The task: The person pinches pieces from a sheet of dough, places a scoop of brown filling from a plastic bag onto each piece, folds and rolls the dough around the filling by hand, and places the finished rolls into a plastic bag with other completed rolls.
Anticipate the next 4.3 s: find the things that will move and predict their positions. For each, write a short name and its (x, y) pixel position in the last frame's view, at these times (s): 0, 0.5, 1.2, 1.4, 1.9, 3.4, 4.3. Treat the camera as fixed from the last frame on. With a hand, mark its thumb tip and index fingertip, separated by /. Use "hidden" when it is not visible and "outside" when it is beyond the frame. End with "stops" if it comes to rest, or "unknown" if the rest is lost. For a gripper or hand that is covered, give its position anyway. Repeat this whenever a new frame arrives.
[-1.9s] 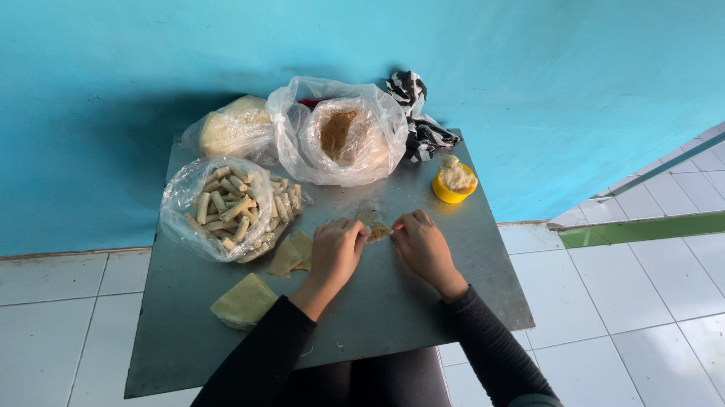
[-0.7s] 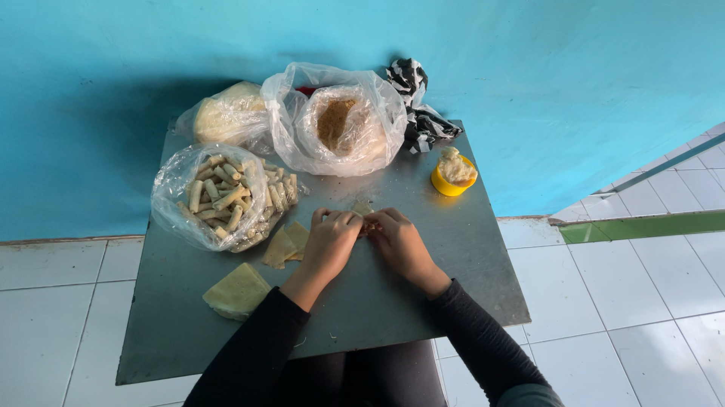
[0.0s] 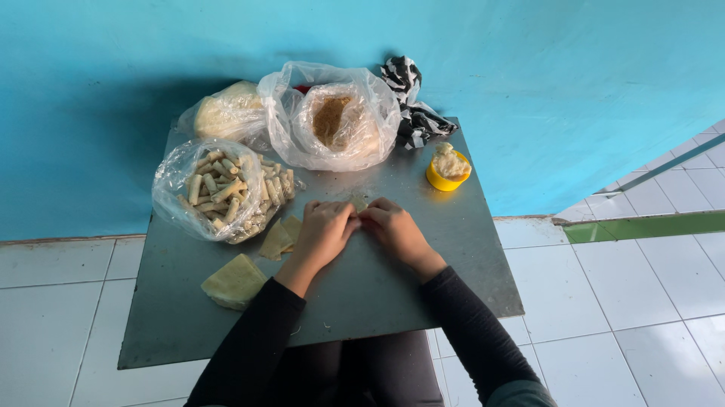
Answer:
filled dough wrapper roll: (358, 210) (358, 203) (363, 209) (360, 208) (361, 210) (354, 179) hidden
left hand: (357, 225)/(351, 219) (356, 214)/(349, 215) (358, 218)/(351, 217) (356, 212)/(352, 213) (360, 215)/(354, 214) (359, 181)/(351, 177) (283, 237)/(279, 235)
right hand: (365, 224)/(361, 215) (356, 217)/(357, 208) (368, 215)/(366, 209) (365, 213)/(368, 209) (366, 217)/(367, 207) (388, 192)/(370, 165) (311, 229)/(307, 217)

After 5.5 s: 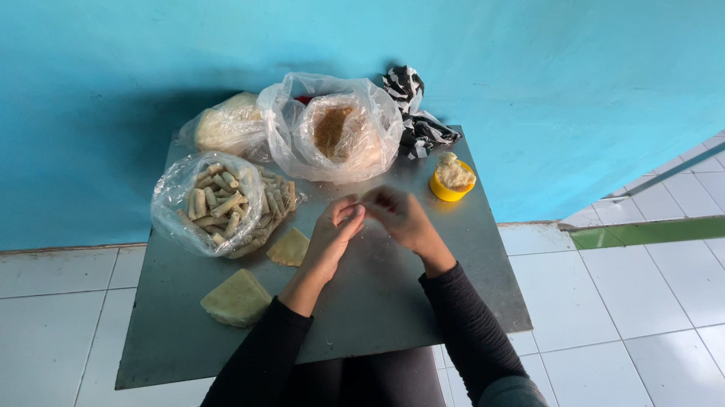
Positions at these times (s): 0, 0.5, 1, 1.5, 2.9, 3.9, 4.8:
thin triangular dough wrapper: (360, 205) (310, 184) (323, 190) (325, 193) (363, 229) (361, 231) (367, 228)
left hand: (356, 209)/(357, 200) (314, 195)/(313, 187) (326, 198)/(327, 187) (328, 197)/(326, 184) (362, 226)/(350, 209) (355, 231)/(343, 219) (353, 231)/(342, 220)
right hand: (373, 206)/(368, 197) (379, 254)/(349, 236) (377, 232)/(351, 208) (373, 230)/(354, 199) (380, 228)/(383, 198) (377, 227)/(357, 208) (474, 196)/(457, 168)

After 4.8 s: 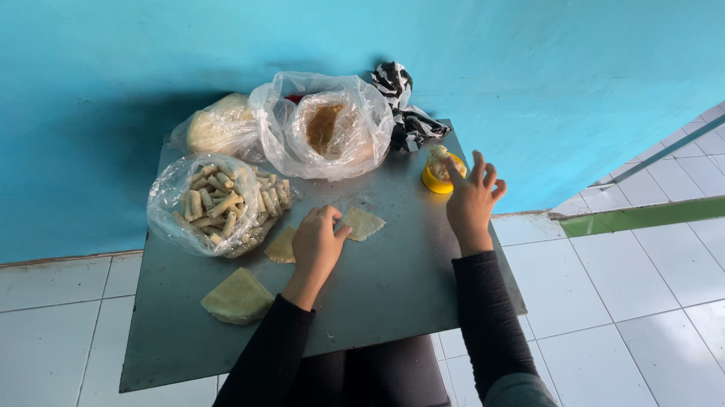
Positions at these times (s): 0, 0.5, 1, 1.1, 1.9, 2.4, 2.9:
left hand: (348, 228)/(337, 218) (350, 227)/(338, 217) (351, 228)/(338, 218) (351, 227)/(339, 218) (361, 233)/(342, 226) (359, 226)/(355, 219) (360, 226)/(355, 221)
right hand: (465, 189)/(448, 162) (428, 199)/(399, 177) (370, 229)/(358, 221) (372, 225)/(358, 201) (351, 162)/(342, 149) (328, 143)/(326, 134) (325, 118)/(324, 112)

